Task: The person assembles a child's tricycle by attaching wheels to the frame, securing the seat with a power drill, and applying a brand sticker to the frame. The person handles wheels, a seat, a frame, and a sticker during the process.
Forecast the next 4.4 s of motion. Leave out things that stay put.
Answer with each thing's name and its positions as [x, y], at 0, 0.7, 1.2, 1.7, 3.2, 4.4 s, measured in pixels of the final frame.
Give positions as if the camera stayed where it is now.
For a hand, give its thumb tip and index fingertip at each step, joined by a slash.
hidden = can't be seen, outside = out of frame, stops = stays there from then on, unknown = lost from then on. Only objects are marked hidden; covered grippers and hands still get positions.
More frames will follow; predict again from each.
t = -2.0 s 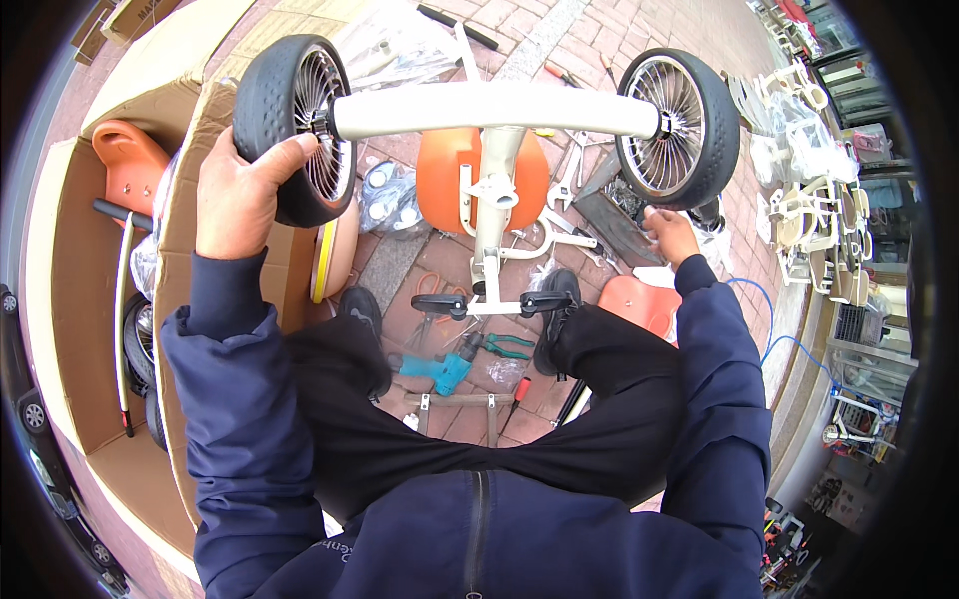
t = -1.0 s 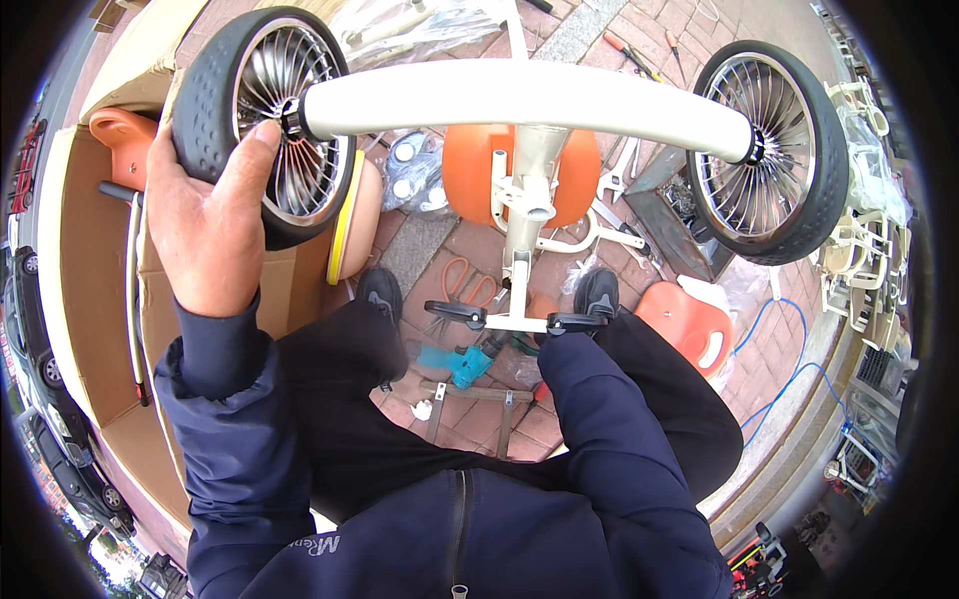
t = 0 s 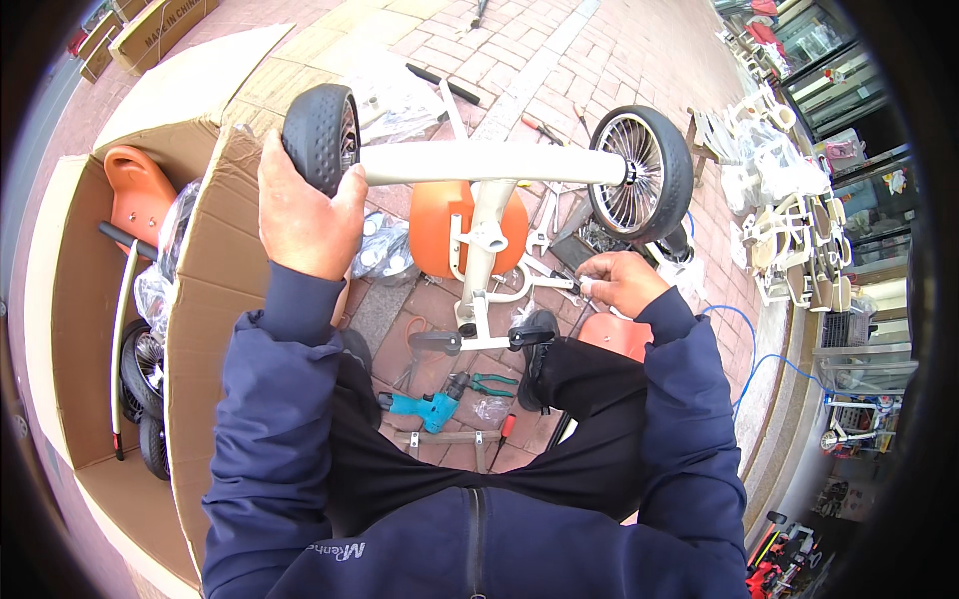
white tricycle frame with orange seat and rear wheels: [489, 207] [476, 206] [468, 214] [478, 239] [484, 213] [423, 224]
socket wrench with thin handle: [581, 285] [464, 232] [451, 181] [362, 130] hidden hidden
left hand: [349, 168]/[274, 131] [408, 195]/[392, 168] [440, 212]/[423, 208] [351, 144]/[376, 151] [321, 183]/[322, 155] [218, 138]/[269, 127]
right hand: [590, 287]/[583, 275] [503, 217]/[501, 197] [464, 185]/[463, 179] [490, 188]/[496, 135] [584, 158]/[604, 133] [558, 318]/[558, 315]

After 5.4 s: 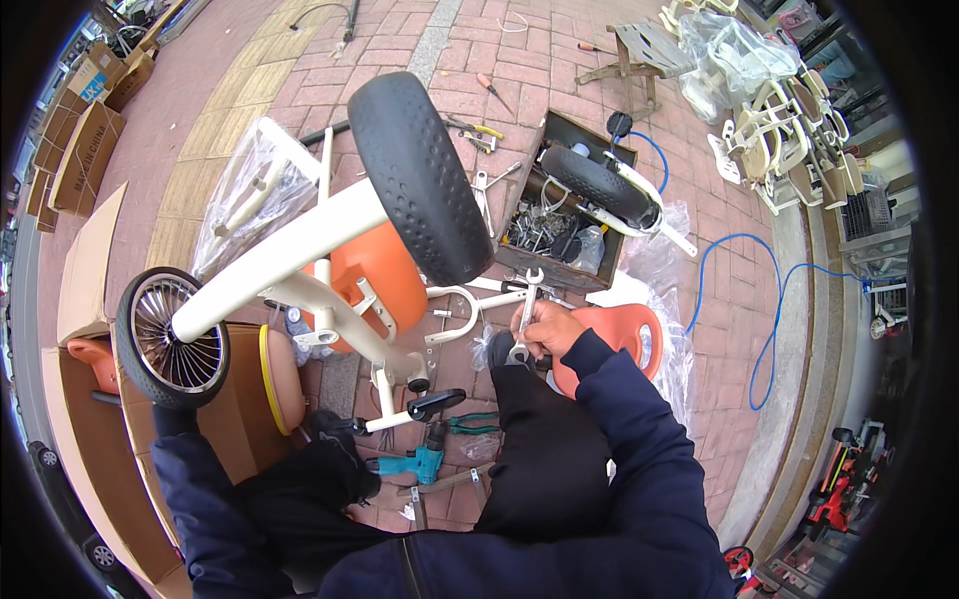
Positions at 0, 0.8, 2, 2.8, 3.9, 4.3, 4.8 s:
white tricycle frame with orange seat and rear wheels: [318, 292] [302, 313] [315, 290] [312, 303] [343, 281] [335, 285] [355, 281]
silver open-end wrench: [526, 314] [427, 201] [519, 71] [570, 185] [603, 190] [613, 192] [553, 167]
left hand: [91, 342]/[145, 286] [130, 325]/[153, 286] [194, 316]/[183, 294] [205, 316]/[199, 301] [207, 320]/[205, 312] [214, 307]/[217, 306] [208, 313]/[209, 304]
right hand: [523, 336]/[513, 330] [455, 229]/[448, 201] [517, 38]/[497, 45] [568, 150]/[552, 142] [468, 80]/[465, 86] [592, 198]/[583, 182] [549, 56]/[555, 81]

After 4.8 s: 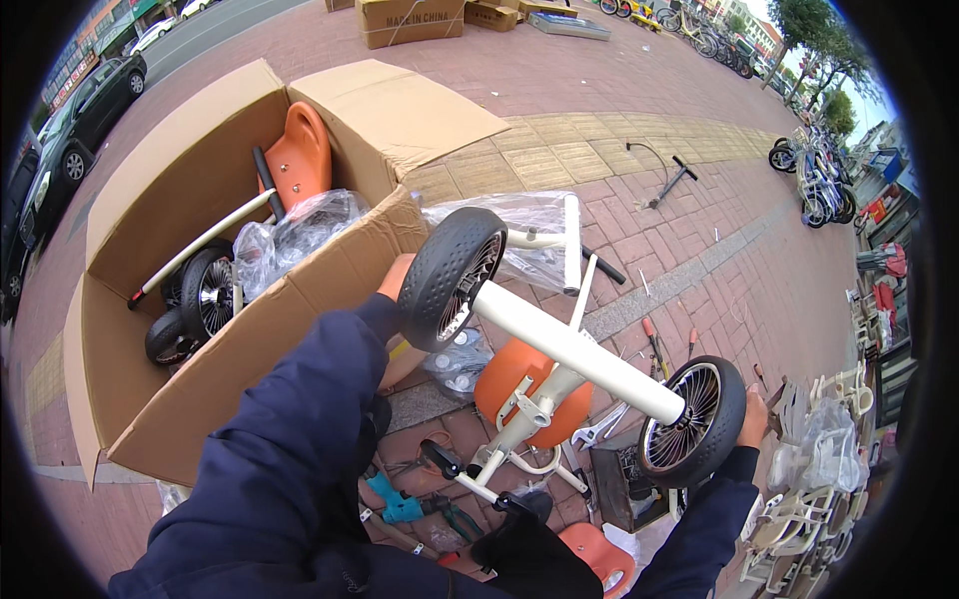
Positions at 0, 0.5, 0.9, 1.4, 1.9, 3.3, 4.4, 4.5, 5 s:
white tricycle frame with orange seat and rear wheels: [554, 389] [496, 359] [491, 353] [485, 352] [521, 372] [576, 402] [590, 413] [585, 407] [577, 399]
silver open-end wrench: [699, 446] [683, 407] [640, 385] [623, 385] [684, 468] hidden hidden hidden [680, 502]
left hand: [446, 275]/[452, 270] [419, 236]/[437, 207] [443, 224]/[473, 209] [443, 212]/[469, 213] [432, 225]/[459, 232] [482, 280]/[483, 287] [545, 352]/[483, 348] [520, 320]/[469, 329] [485, 307]/[442, 314]
right hand: [753, 384]/[740, 399] [723, 429]/[718, 426] [687, 414]/[680, 413] [665, 417]/[654, 416] [692, 484]/[703, 466] [760, 455]/[739, 462] [729, 485]/[717, 498] [731, 476]/[720, 494] [662, 478]/[662, 471]

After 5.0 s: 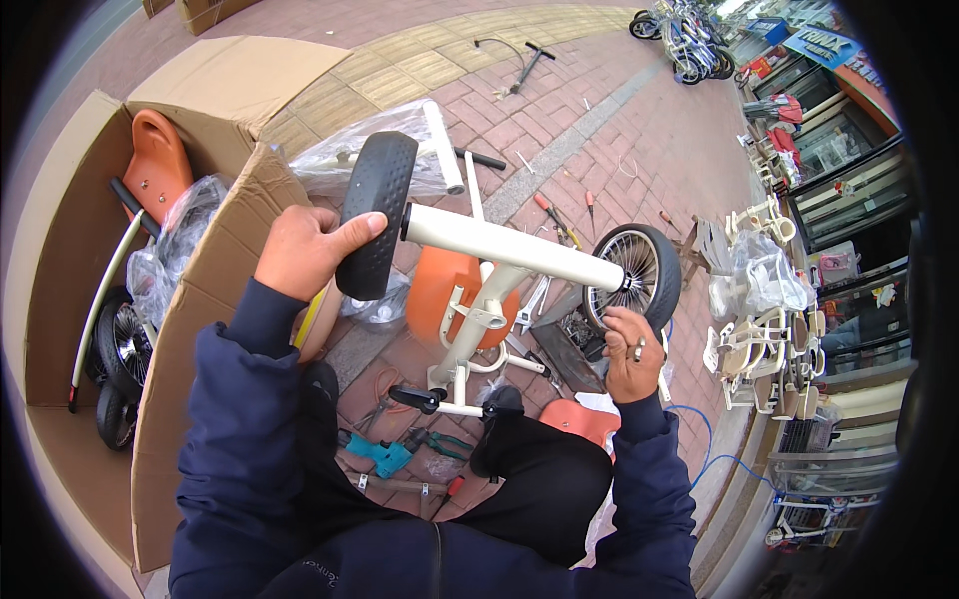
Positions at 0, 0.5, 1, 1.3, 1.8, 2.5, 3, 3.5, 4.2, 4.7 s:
white tricycle frame with orange seat and rear wheels: [499, 285] [492, 291] [512, 387] [539, 408] [476, 315] [415, 273] stops
socket wrench with thin handle: hidden [331, 256] [470, 261] [480, 319] hidden hidden [373, 331] hidden hidden hidden
silver open-end wrench: [638, 349] [510, 231] [565, 439] [579, 487] [492, 391] [433, 396] stops
short metal socket: hidden hidden hidden hidden hidden hidden hidden [511, 384] [499, 408] [494, 407]
left hand: [377, 226]/[338, 252] [322, 236]/[315, 240] [471, 259]/[476, 265] [514, 258]/[525, 262] [485, 197]/[489, 196] [446, 239]/[440, 226] [409, 292]/[410, 292] [411, 314]/[392, 299] [389, 311]/[364, 289] [372, 284]/[360, 273]
right hand: [612, 332]/[608, 326] [521, 280]/[534, 245] [580, 449]/[599, 411] [610, 467]/[616, 445] [519, 384]/[520, 374] [472, 388]/[482, 377] [451, 397]/[461, 378] [506, 398]/[496, 362] [490, 423]/[484, 387] [488, 424]/[484, 383]

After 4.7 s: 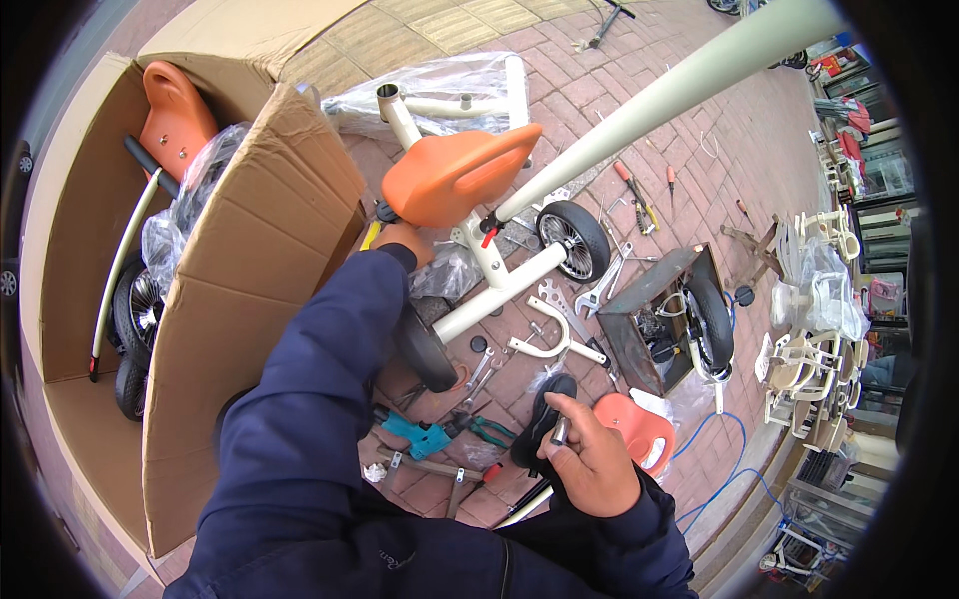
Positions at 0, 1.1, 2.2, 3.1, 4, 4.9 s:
small knotted plastic bag of parts: [445, 273] [494, 394] [529, 409] [447, 330] [509, 329] [523, 479]
large clear plastic bag: hidden [620, 481] [765, 519] [702, 374] [679, 352] [668, 382]
short metal socket: [560, 430] [571, 510] hidden hidden [602, 361] [622, 405]
left hand: [427, 250]/[414, 234] [458, 352]/[448, 333] [486, 371]/[476, 353] [414, 295]/[400, 288] [471, 308]/[458, 288] [490, 456]/[488, 419]
right hand: [550, 449]/[553, 400] [557, 506]/[554, 513] [812, 542]/[811, 523] [728, 485]/[729, 485] [592, 374]/[616, 368] [603, 416]/[602, 411]

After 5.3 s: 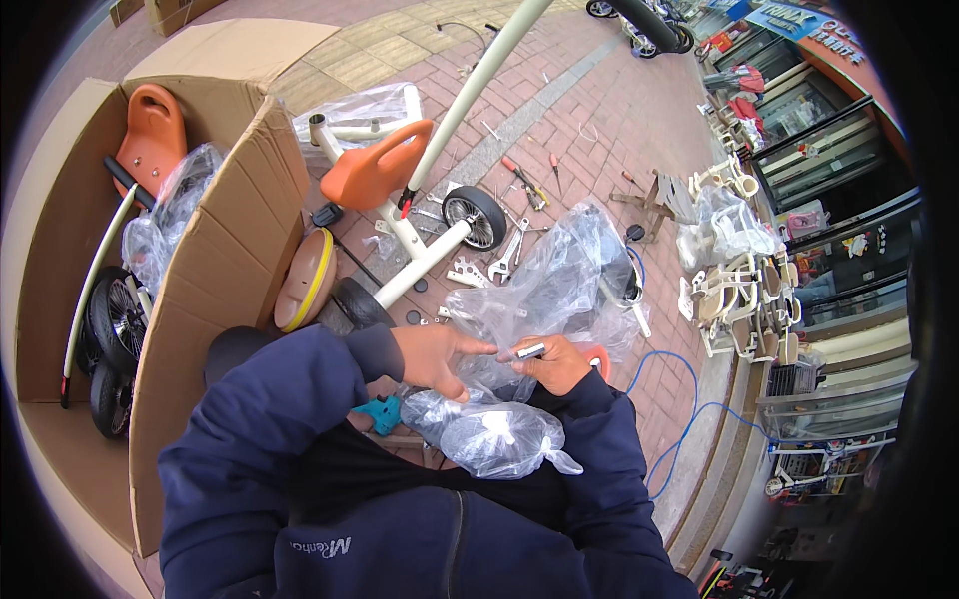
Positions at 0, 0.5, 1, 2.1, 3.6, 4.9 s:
small knotted plastic bag of parts: [491, 437] [463, 342] [510, 307] [105, 148] [66, 384] [66, 384]
large clear plastic bag: [547, 292] [543, 298] [525, 308] [25, 216] [51, 335] [51, 335]
short metal socket: [530, 352] [579, 356] [653, 302] [625, 286] hidden hidden
teal power drill: [381, 413] [381, 413] [381, 413] [381, 413] [381, 413] [495, 294]
left hand: [456, 398]/[485, 347] [438, 323]/[416, 295] [458, 299]/[439, 291] unknown
right hand: [513, 368]/[499, 360] [560, 367]/[552, 359] [639, 307]/[614, 297] [614, 276]/[592, 277] [410, 404]/[415, 404] [473, 306]/[476, 303]

